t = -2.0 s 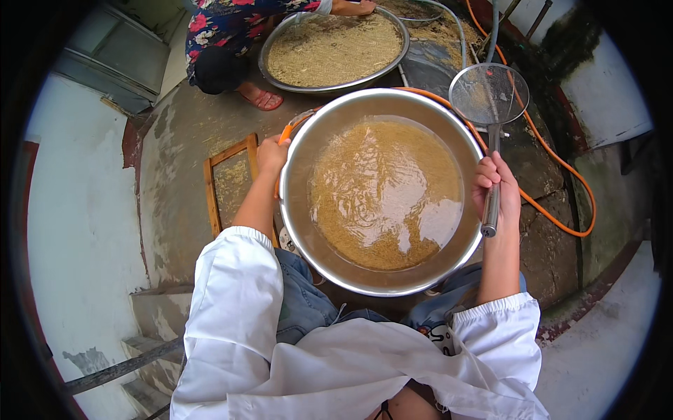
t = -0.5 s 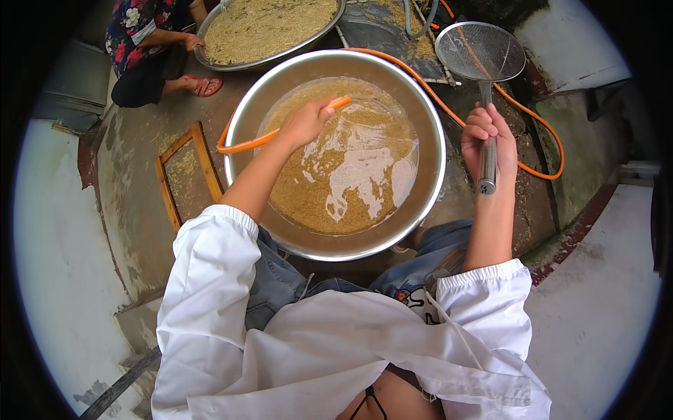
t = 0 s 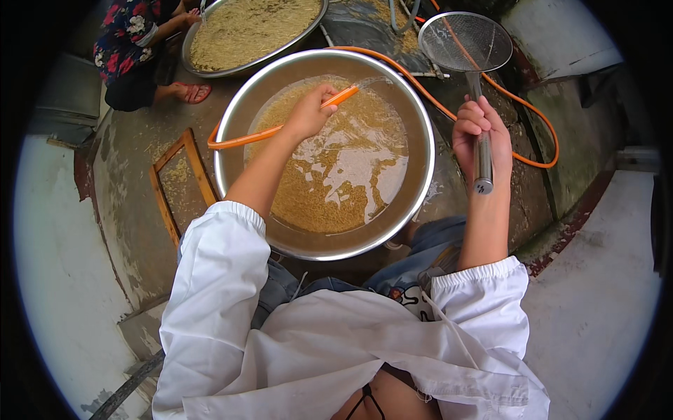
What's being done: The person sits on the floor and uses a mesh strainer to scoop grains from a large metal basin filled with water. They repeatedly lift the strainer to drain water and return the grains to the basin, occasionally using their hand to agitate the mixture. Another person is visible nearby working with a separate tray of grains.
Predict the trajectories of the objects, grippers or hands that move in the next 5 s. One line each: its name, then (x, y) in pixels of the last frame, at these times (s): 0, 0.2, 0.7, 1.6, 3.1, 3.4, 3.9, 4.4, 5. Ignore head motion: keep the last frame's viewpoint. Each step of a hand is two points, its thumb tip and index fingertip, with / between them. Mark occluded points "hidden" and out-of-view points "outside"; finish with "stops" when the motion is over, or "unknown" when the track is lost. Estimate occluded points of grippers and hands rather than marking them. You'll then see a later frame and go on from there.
metal mesh strainer with long handle: (471, 67) (483, 76) (483, 81) (471, 79) (459, 66) (455, 67) (436, 65) (420, 62) (433, 62)
orange water hose: (263, 134) (281, 140) (280, 172) (253, 230) (242, 132) (261, 193) (250, 220) (242, 220) (265, 219)
left hand: (335, 107)/(336, 96) (351, 129)/(354, 118) (346, 188)/(356, 180) (247, 226)/(255, 224) (249, 133)/(253, 118) (319, 190)/(324, 188) (300, 217)/(302, 216) (284, 225)/(278, 218) (261, 221)/(259, 212)
right hand: (484, 97)/(482, 107) (492, 101)/(491, 112) (493, 101)/(495, 113) (483, 92)/(489, 104) (470, 91)/(470, 102) (466, 92)/(467, 103) (455, 90)/(455, 99) (440, 82)/(442, 93) (443, 81)/(445, 92)

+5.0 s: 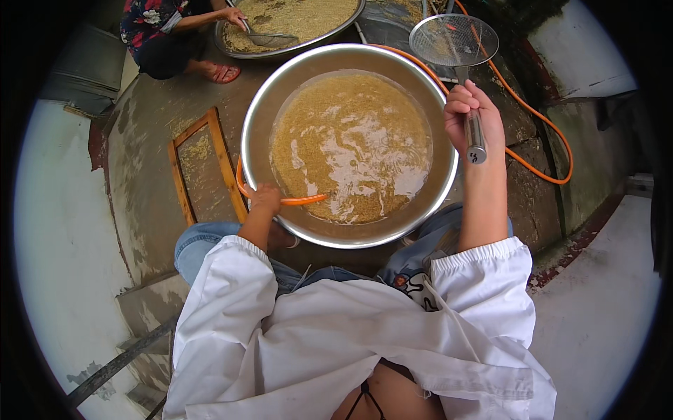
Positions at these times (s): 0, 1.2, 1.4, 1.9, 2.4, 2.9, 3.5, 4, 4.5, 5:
metal mesh strainer with long handle: (461, 63) (533, 133) (532, 133) (537, 128) (536, 126) (525, 117) (516, 115) (503, 109) (499, 108) (496, 101)
orange water hose: (282, 201) (281, 182) stops
left hand: (276, 204)/(275, 195) (390, 146)/(394, 146) (391, 144)/(392, 146) (409, 132)/(409, 133) (480, 177)/(489, 176) (477, 175)/(484, 176) (276, 157)/(275, 155) (275, 176)/(276, 175) (309, 173)/(301, 169) (299, 142)/(313, 141)
right hand: (469, 81)/(470, 91) (562, 178)/(537, 167) (562, 179)/(536, 168) (563, 184)/(538, 163) (562, 183)/(538, 161) (556, 172)/(530, 152) (555, 161)/(522, 147) (546, 151)/(513, 140) (541, 147)/(510, 140) (539, 146)/(507, 137)

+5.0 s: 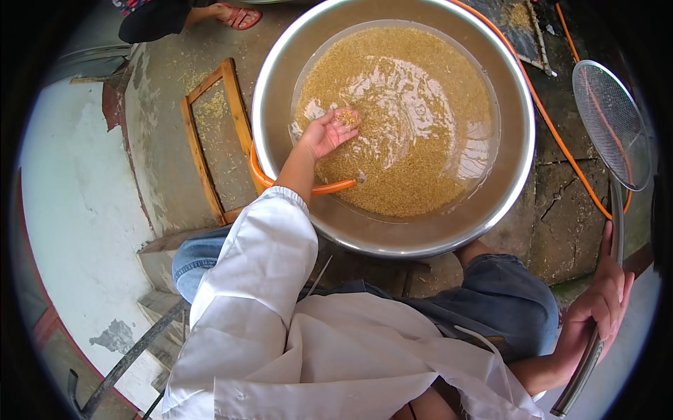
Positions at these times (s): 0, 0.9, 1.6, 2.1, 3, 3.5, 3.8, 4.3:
left hand: (333, 110)/(351, 109) (346, 129)/(351, 114) (347, 127)/(348, 115) (348, 126)/(350, 116) (346, 124)/(344, 114) (348, 123)/(347, 115) (349, 124)/(345, 116) (348, 129)/(344, 119)

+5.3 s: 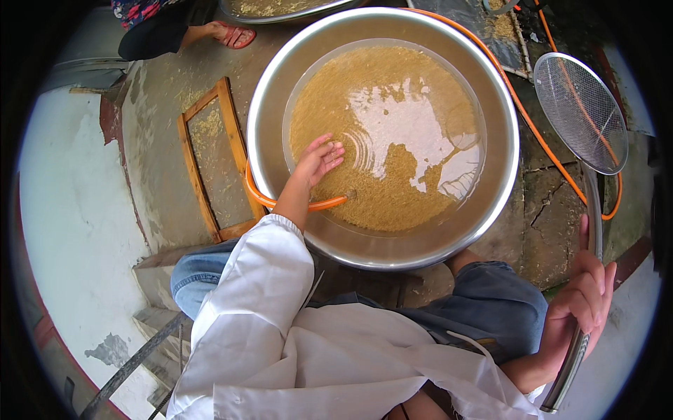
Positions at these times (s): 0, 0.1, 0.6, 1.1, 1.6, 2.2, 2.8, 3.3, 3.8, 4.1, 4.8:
metal mesh strainer with long handle: (588, 161) (587, 160) (585, 159) (584, 161) (578, 148) (598, 167) (630, 119) hidden hidden hidden (614, 151)
left hand: (331, 145)/(331, 135) (331, 145)/(331, 135) (323, 141)/(319, 135) (307, 133)/(322, 148) (333, 123)/(335, 140) (334, 129)/(345, 127) (481, 149)/(483, 151) (539, 194)/(546, 183) (541, 180)/(544, 183) (480, 191)/(480, 194) (347, 230)/(344, 229)
right hand: (611, 263)/(584, 220) (612, 263)/(584, 219) (612, 262)/(583, 219) (611, 259)/(581, 218) (610, 251)/(579, 211) (596, 223)/(589, 215) (596, 211)/(578, 160) (629, 241)/(613, 143) (621, 217)/(609, 154) (622, 200)/(616, 156) (607, 154)/(603, 155)

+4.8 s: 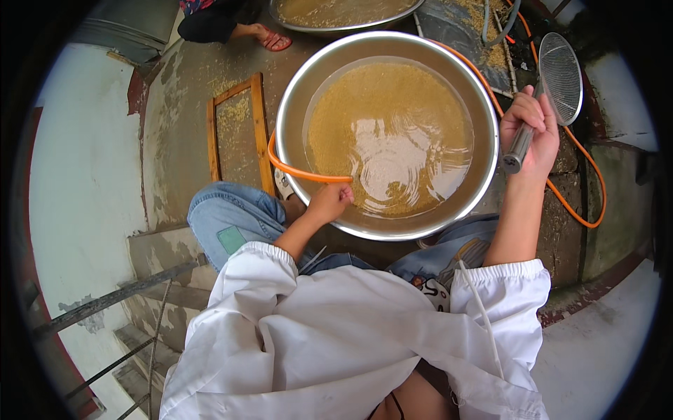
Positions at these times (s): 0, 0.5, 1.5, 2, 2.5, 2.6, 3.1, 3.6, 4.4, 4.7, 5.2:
metal mesh strainer with long handle: (547, 92) (541, 90) (536, 86) (531, 83) (529, 83) (529, 83) (526, 83) (525, 82) (525, 79) (524, 77) (516, 63)
left hand: (351, 200)/(348, 199) (345, 224)/(345, 215) (348, 225)/(347, 214) (348, 223)/(349, 213) (348, 224)/(348, 213) (348, 224)/(348, 212) (348, 222)/(346, 215) (348, 222)/(346, 215) (347, 223)/(346, 215) (347, 223)/(345, 215) (342, 167)/(342, 150)
right hand: (544, 98)/(538, 95) (544, 93)/(532, 89) (543, 96)/(527, 90) (537, 96)/(522, 89) (536, 95)/(521, 89) (535, 95)/(521, 89) (533, 93)/(519, 90) (532, 93)/(517, 88) (529, 95)/(518, 91) (529, 95)/(517, 91) (512, 93)/(499, 92)

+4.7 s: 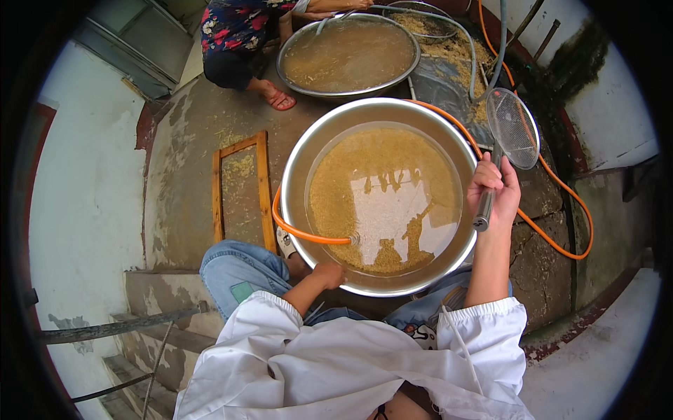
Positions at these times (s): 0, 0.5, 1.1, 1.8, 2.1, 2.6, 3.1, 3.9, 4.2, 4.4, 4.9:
metal mesh strainer with long handle: (502, 144) (495, 131) (445, 151) (384, 195) (407, 200) (436, 194) (375, 188) (419, 246) (392, 224) (387, 191) (375, 151)
left hand: (346, 281)/(344, 274) (343, 232)/(343, 216) (301, 172)/(305, 152) stops
right hand: (506, 160)/(495, 158) (491, 160)/(480, 160) (450, 189)/(461, 168) (406, 245)/(407, 214) (422, 259)/(431, 226) (414, 233)/(437, 221) (370, 243)/(388, 220) (399, 260)/(404, 260) (382, 244)/(387, 244) (378, 234)/(391, 218) (398, 186)/(392, 164)

